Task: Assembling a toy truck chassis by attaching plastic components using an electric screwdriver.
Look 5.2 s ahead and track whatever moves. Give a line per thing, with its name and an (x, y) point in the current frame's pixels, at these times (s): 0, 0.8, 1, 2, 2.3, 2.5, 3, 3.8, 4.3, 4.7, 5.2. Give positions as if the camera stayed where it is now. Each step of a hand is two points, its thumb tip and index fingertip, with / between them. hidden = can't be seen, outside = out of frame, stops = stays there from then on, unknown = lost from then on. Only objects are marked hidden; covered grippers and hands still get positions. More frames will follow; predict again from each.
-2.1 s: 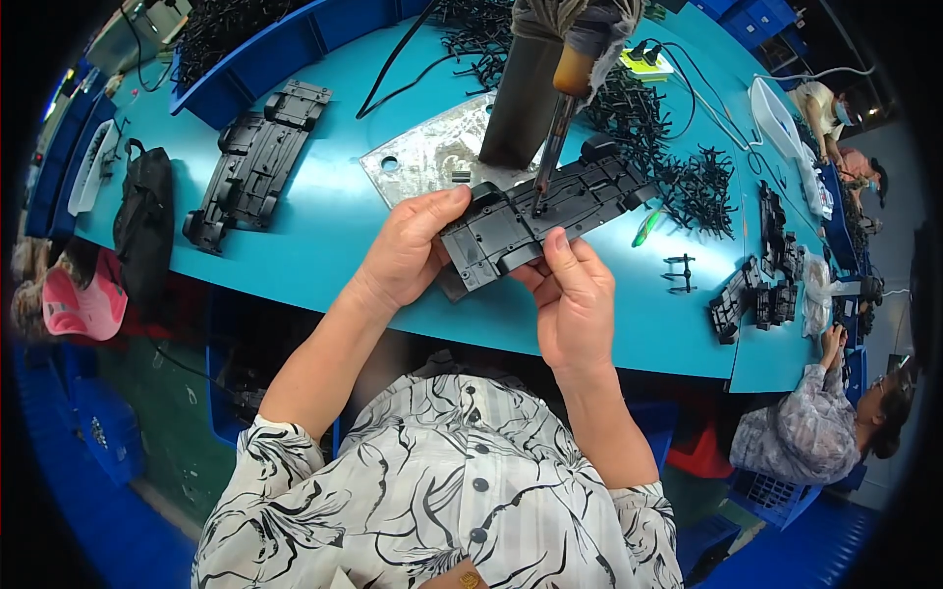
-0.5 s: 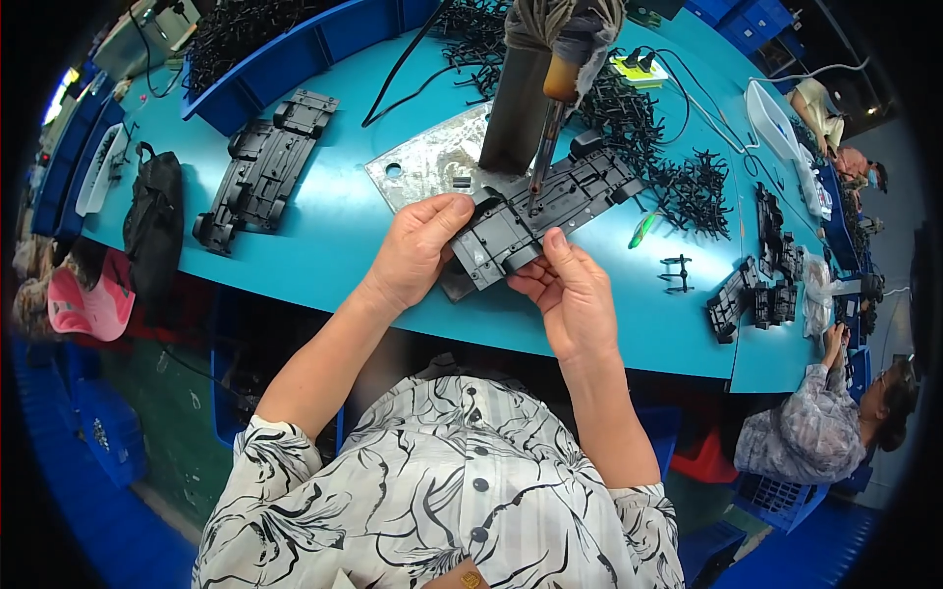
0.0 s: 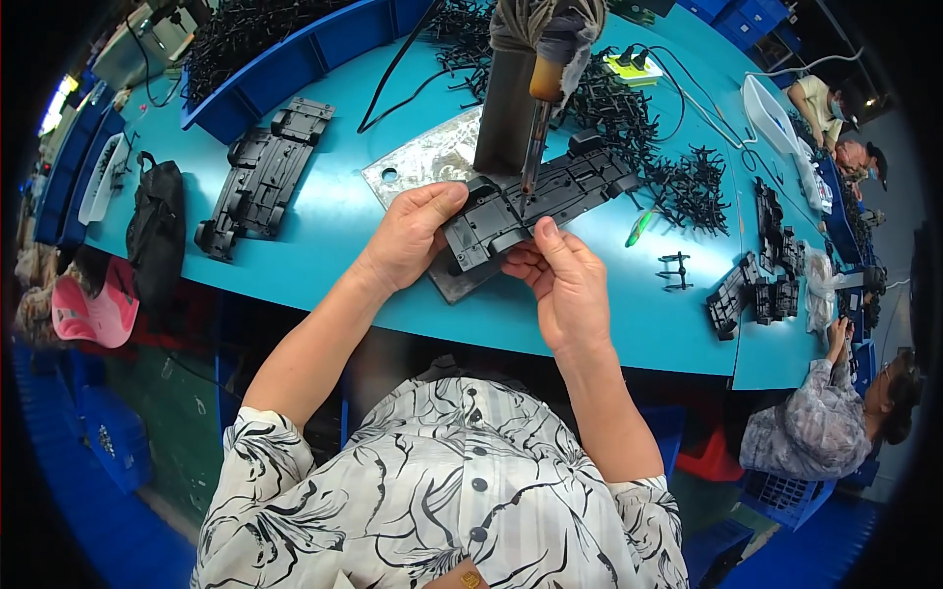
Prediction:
black toy truck chassis: (538, 200) (535, 199) (535, 199) (535, 200) (535, 200) (536, 200) (535, 200) (535, 199) (535, 201) (537, 211) (611, 291)

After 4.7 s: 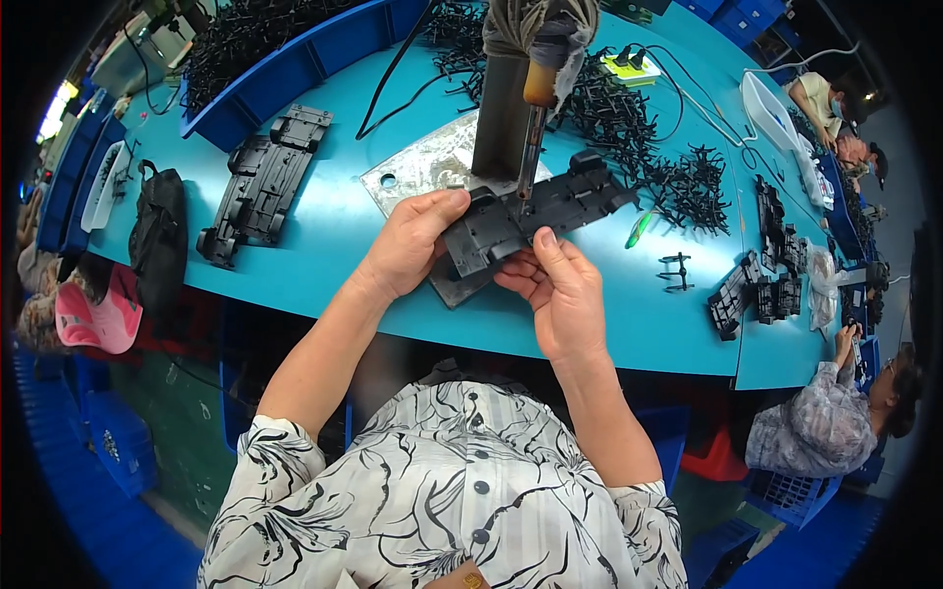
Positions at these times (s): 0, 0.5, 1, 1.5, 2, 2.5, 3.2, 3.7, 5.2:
black toy truck chassis: (536, 214) (611, 293) (543, 353) (535, 389) (528, 397) (530, 398) (526, 395) (529, 395) (527, 363)
left hand: (462, 192)/(484, 206) (512, 289)/(529, 266) (551, 287)/(565, 267) (541, 359)/(541, 326) (525, 354)/(523, 344) (529, 356)/(526, 348) (522, 359)/(523, 347) (530, 361)/(525, 349) (523, 309)/(530, 294)
right hand: (549, 229)/(525, 237) (570, 331)/(574, 314) (593, 351)/(585, 343) (581, 352)/(577, 356) (562, 368)/(562, 367) (565, 378)/(564, 365) (556, 378)/(572, 359) (558, 378)/(573, 370) (588, 323)/(564, 310)

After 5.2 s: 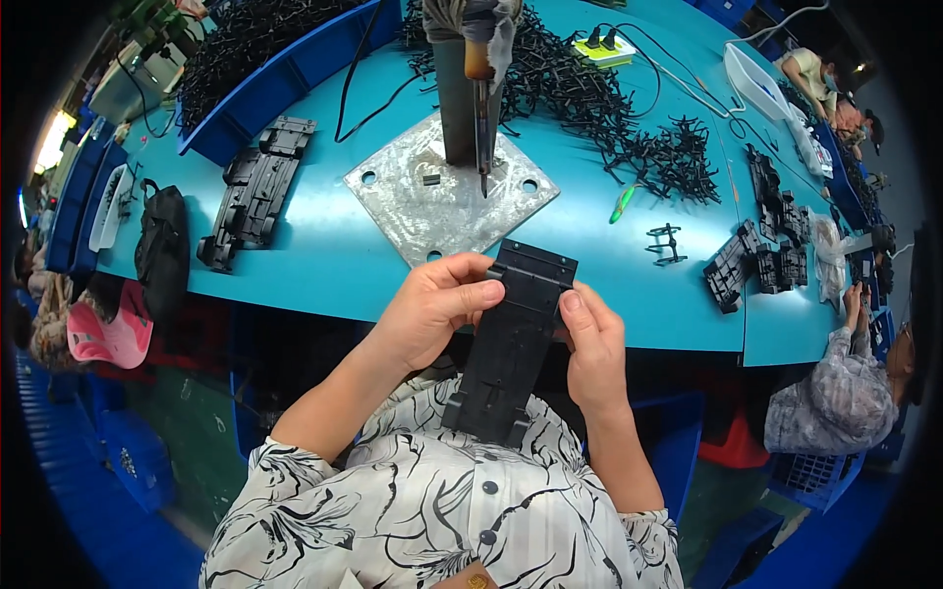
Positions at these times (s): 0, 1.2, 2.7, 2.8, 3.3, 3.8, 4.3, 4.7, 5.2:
black toy truck chassis: (510, 343) (471, 297) (456, 299) (456, 299) (452, 296) (455, 294) (449, 293) stops
left hand: (499, 286)/(509, 273) (460, 205)/(477, 212) (449, 199)/(478, 218) (449, 196)/(480, 217) (446, 194)/(491, 213) (442, 204)/(455, 212) (427, 199)/(441, 210) stops
right hand: (570, 297)/(547, 288) (549, 227)/(525, 231) (546, 220)/(521, 230) (546, 220)/(521, 230) (546, 215)/(522, 232) (532, 223)/(502, 231) (522, 210)/(492, 220) (518, 202)/(494, 223) (514, 197)/(490, 216)

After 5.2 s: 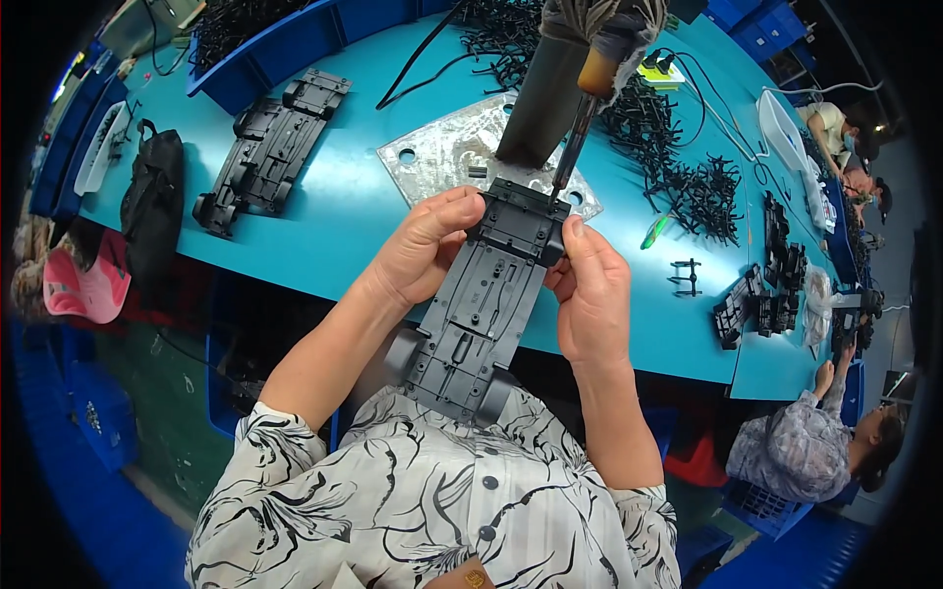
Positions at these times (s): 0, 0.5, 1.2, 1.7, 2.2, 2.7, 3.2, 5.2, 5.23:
black toy truck chassis: (486, 297) (488, 298) (487, 297) (485, 297) (488, 295) (493, 296) (490, 293) (285, 142) (286, 143)
left hand: (480, 195)/(492, 207) (481, 196)/(493, 208) (479, 193)/(500, 208) (481, 196)/(490, 210) (483, 195)/(498, 204) (488, 194)/(495, 208) (490, 190)/(496, 204) (295, 65)/(291, 75) (296, 67)/(292, 75)
right hand: (577, 216)/(548, 230) (581, 216)/(547, 234) (582, 217)/(547, 236) (579, 220)/(546, 237) (581, 214)/(552, 235) (584, 216)/(554, 234) (583, 218)/(554, 229) (734, 327)/(756, 322) (729, 326)/(752, 320)

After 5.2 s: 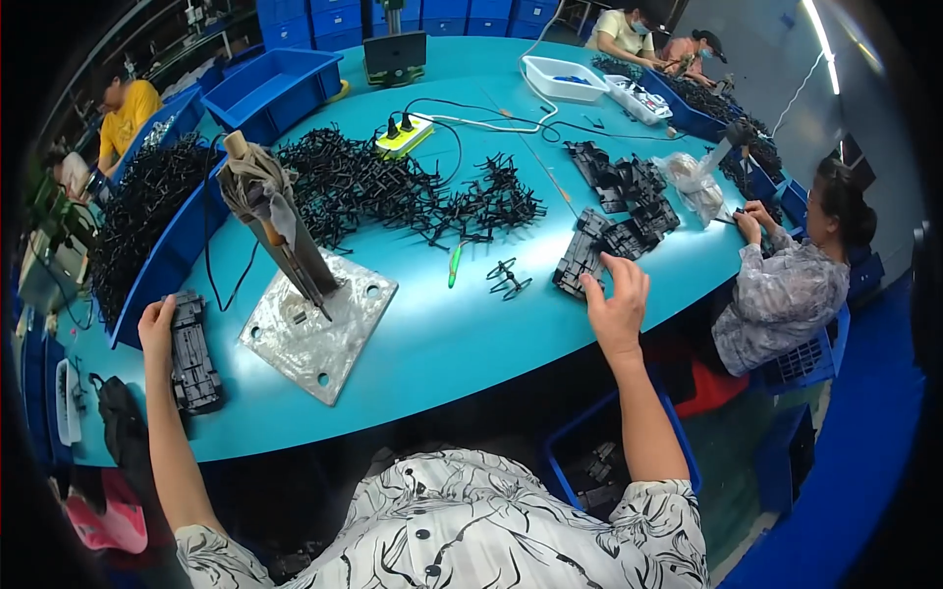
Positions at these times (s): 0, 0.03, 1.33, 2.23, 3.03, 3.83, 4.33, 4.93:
black toy truck chassis: (584, 253) (583, 255) (457, 373) (444, 349) (434, 344) (434, 339) (435, 316) (444, 316)
small black plastic axle frame: (507, 278) (507, 278) (507, 278) (496, 309) (482, 340) (433, 388) (448, 370) (448, 374)
left hand: (169, 297)/(172, 304) (171, 298)/(172, 303) (411, 401)/(422, 384) (404, 382)/(405, 364) (420, 369)/(423, 359) (424, 374)/(426, 372) (428, 362)/(424, 358) (434, 373)/(428, 364)
right hand: (590, 277)/(606, 256) (586, 279)/(604, 257) (522, 288)/(491, 320) (509, 312)/(499, 298) (495, 343)/(487, 330) (450, 399)/(439, 386) (464, 373)/(473, 354) (454, 362)/(464, 359)

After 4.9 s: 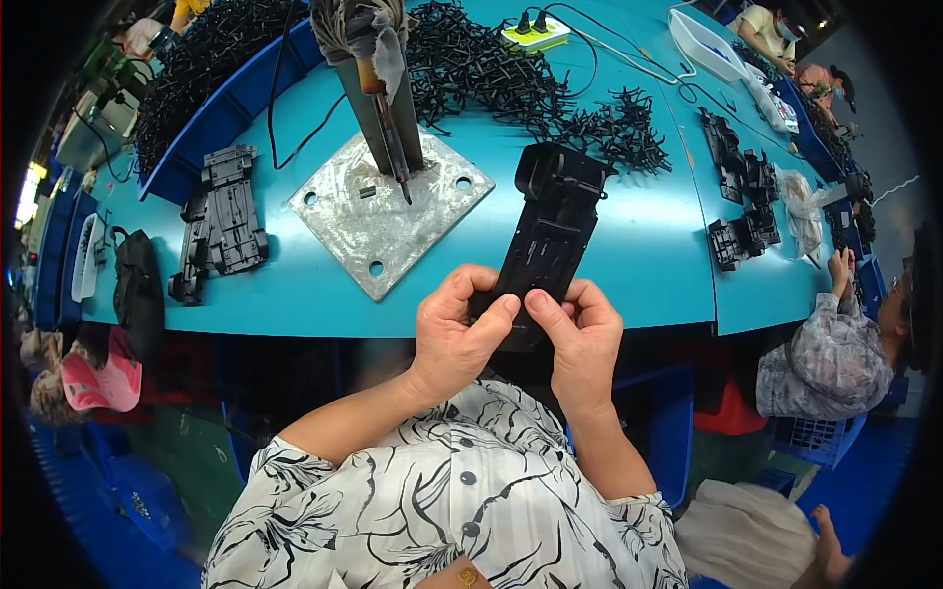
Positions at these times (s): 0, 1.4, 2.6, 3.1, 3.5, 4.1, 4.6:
black toy truck chassis: (547, 243) (524, 232) (528, 229) (543, 240) (536, 231) (578, 252) (524, 269)
small black plastic axle frame: (525, 309) (523, 308) (520, 303) (526, 299) (531, 296) (538, 290) (490, 300)
left hand: (511, 303)/(507, 291) (512, 287)/(511, 288) (509, 290)/(509, 288) (512, 301)/(518, 293) (509, 303)/(518, 290) (516, 329)/(527, 278) (451, 285)/(472, 279)
right hand: (534, 297)/(545, 297) (544, 310)/(562, 295) (541, 300)/(562, 283) (531, 306)/(528, 280) (529, 293)/(539, 274) (567, 296)/(549, 289) (539, 290)/(515, 288)

